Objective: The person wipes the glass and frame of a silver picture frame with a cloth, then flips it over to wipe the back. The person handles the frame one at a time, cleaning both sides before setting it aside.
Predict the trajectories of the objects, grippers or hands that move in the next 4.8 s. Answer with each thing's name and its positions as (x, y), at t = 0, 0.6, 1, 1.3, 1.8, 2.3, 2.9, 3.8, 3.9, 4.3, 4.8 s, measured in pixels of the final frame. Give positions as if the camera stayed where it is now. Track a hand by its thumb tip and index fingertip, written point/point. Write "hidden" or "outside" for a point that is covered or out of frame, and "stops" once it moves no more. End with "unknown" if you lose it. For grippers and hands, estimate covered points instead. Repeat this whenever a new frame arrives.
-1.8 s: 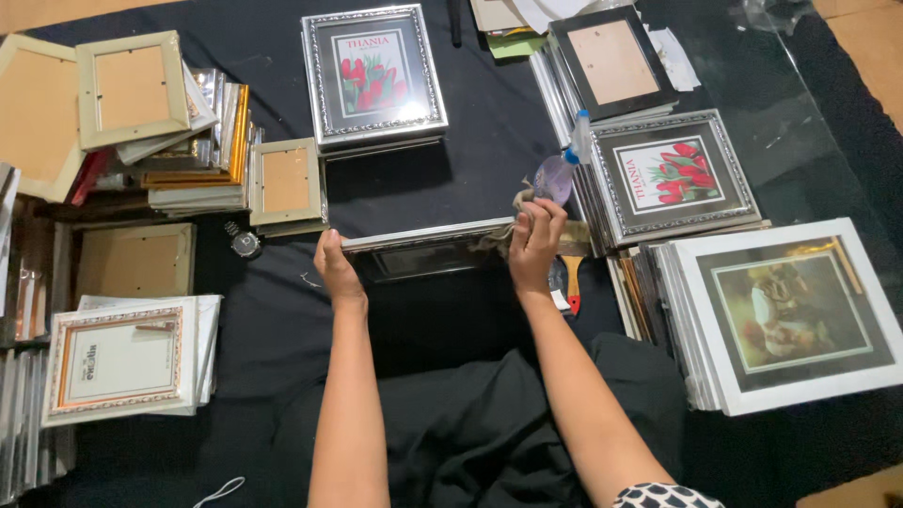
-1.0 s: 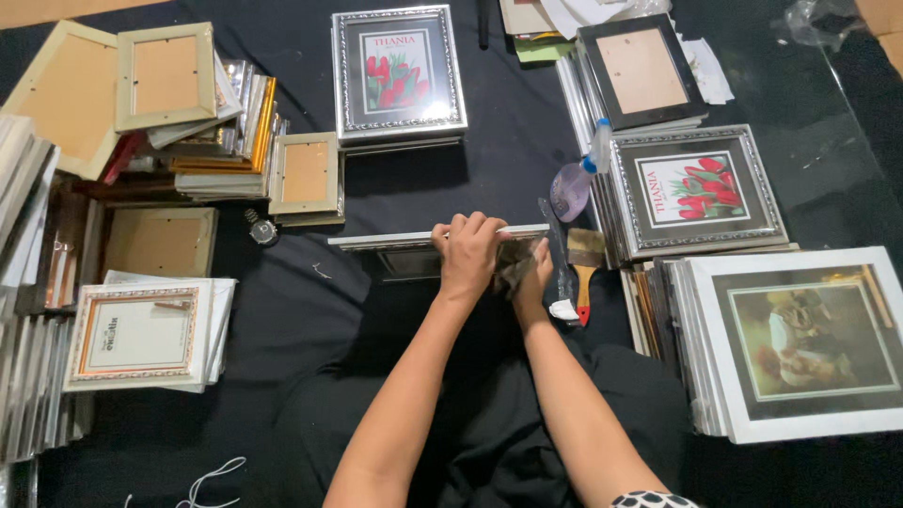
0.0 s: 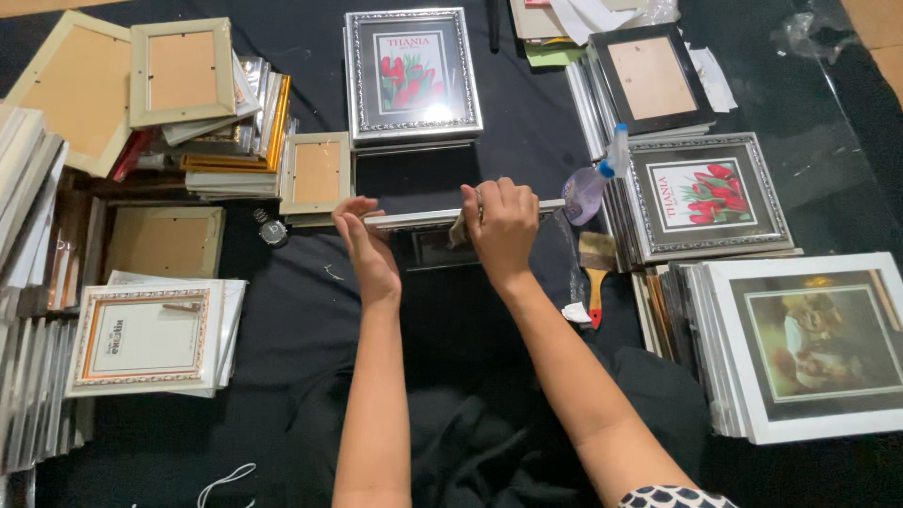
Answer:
silver picture frame: (449, 230) (451, 226) (464, 220) (464, 225) (496, 226) (505, 235) (434, 251) (447, 241) (421, 247) (429, 247) (428, 252)
gray-brown wiping cloth: (463, 226) (489, 213) (431, 195) (526, 206) (538, 207) (414, 201) (491, 203) (385, 219) (439, 213) (518, 233) (515, 253)
left hand: (342, 218)/(356, 198) (374, 200)/(314, 170) (375, 200)/(339, 171) (372, 202)/(342, 176) (515, 203)/(508, 203) (398, 219)/(406, 214) (334, 240)/(346, 241) (340, 232)/(351, 227) (333, 233)/(346, 228) (310, 258)/(319, 258) (515, 228)/(500, 231)
right hand: (461, 189)/(482, 202) (504, 177)/(512, 188) (419, 204)/(432, 201) (555, 174)/(547, 181) (583, 170)/(562, 187) (406, 198)/(425, 201) (466, 218)/(471, 224) (371, 244)/(381, 227) (427, 230)/(438, 218) (546, 215)/(531, 214) (543, 235)/(522, 236)

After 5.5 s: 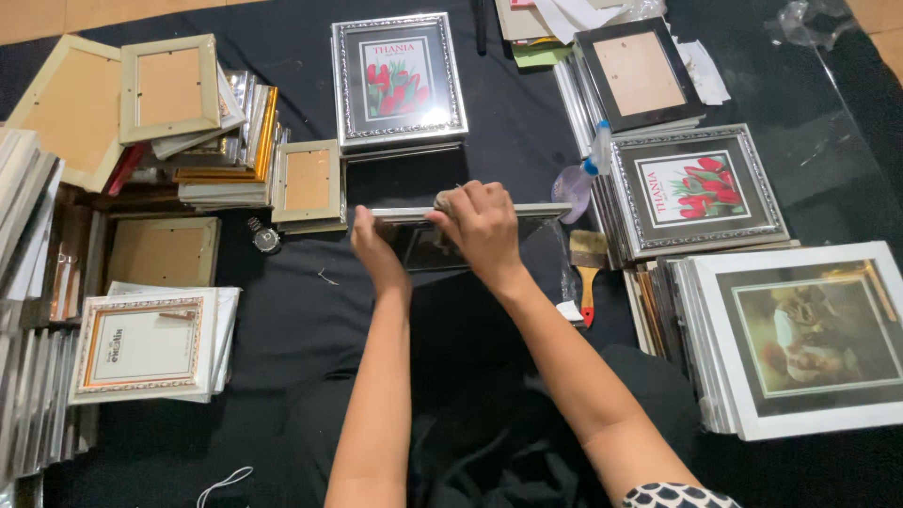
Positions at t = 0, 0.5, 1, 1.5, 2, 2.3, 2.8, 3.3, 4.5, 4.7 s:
silver picture frame: (451, 230) (420, 237) (430, 234) (432, 253) (445, 239) (441, 240) (435, 249) (438, 254) (446, 259) (446, 259)
gray-brown wiping cloth: (447, 203) (405, 234) (395, 209) (511, 241) (523, 259) (514, 281) (510, 304) (517, 286) (529, 287) (531, 287)
purple spray bottle with blue nozzle: (576, 185) (576, 185) (576, 185) (576, 185) (576, 185) (576, 185) (576, 185) (576, 185) (527, 299) (539, 285)
left hand: (365, 204)/(389, 212) (342, 219)/(352, 215) (347, 219)/(356, 215) (337, 239)/(359, 252) (380, 254)/(393, 248) (384, 261)/(383, 249) (380, 267)/(379, 259) (386, 282)/(379, 268) (392, 281)/(394, 284) (391, 283)/(392, 285)
right hand: (425, 215)/(451, 206) (395, 214)/(416, 213) (377, 225)/(394, 217) (538, 230)/(530, 214) (547, 241)/(535, 242) (530, 255)/(525, 259) (504, 273)/(506, 269) (524, 260)/(530, 259) (478, 268)/(492, 272) (514, 233)/(525, 231)

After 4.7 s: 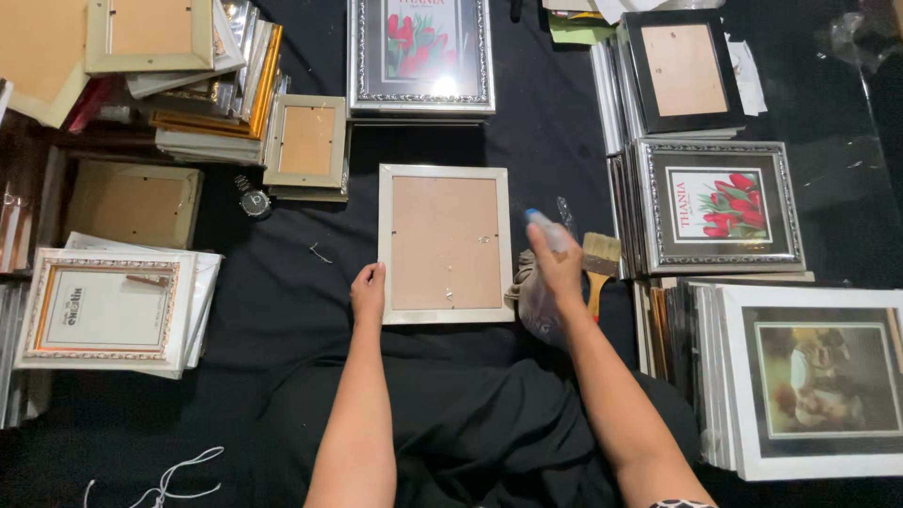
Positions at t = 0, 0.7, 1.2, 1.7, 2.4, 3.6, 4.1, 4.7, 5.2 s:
gray-brown wiping cloth: (523, 279) (523, 279) (523, 279) (495, 260) (471, 276) (412, 289) (407, 283) (391, 297) (393, 266)
purple spray bottle with blue nozzle: (545, 289) (595, 203) stops
left hand: (381, 262)/(382, 263) (377, 262)/(375, 262) (377, 263)/(377, 263) (388, 281)/(376, 260) (391, 330)/(378, 271) (388, 325)/(378, 270) (389, 327)/(378, 269) (381, 321)/(360, 262) (391, 321)/(362, 261)
right hand: (524, 229)/(535, 228) (609, 185)/(627, 185) (588, 248)/(590, 241) (505, 276)/(495, 247) (472, 289)/(470, 267) (402, 313)/(388, 289) (412, 303)/(394, 283) (397, 323)/(375, 308) (393, 288)/(377, 266)

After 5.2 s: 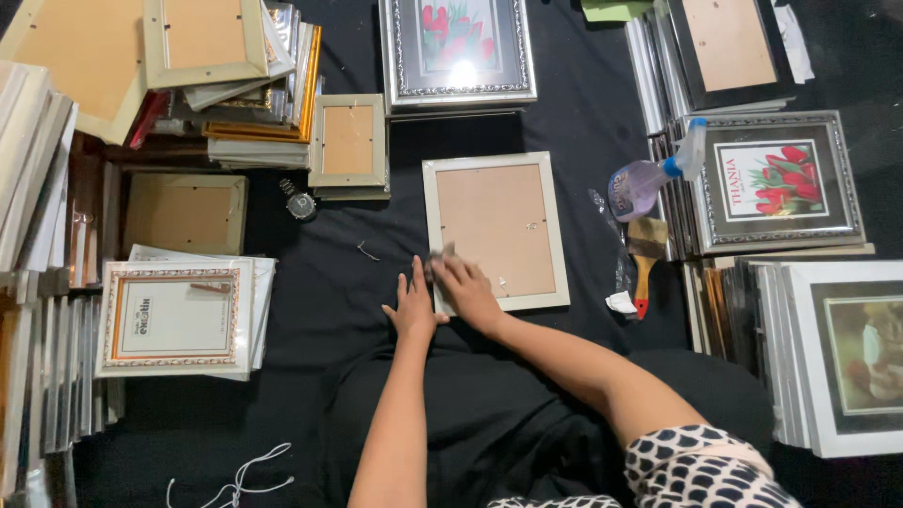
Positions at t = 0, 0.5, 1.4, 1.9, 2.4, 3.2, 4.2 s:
gray-brown wiping cloth: (443, 261) (521, 229) (448, 207) (456, 193) (498, 161) (432, 164) (502, 169)
left hand: (447, 316)/(414, 258) (444, 319)/(437, 263) (440, 290)/(438, 255) (446, 287)/(437, 238) stops
right hand: (447, 283)/(431, 262) (522, 244)/(519, 220) (444, 237)/(433, 208) (450, 210)/(446, 191) (490, 173)/(490, 156) (428, 177)/(423, 158) (495, 190)/(495, 161)

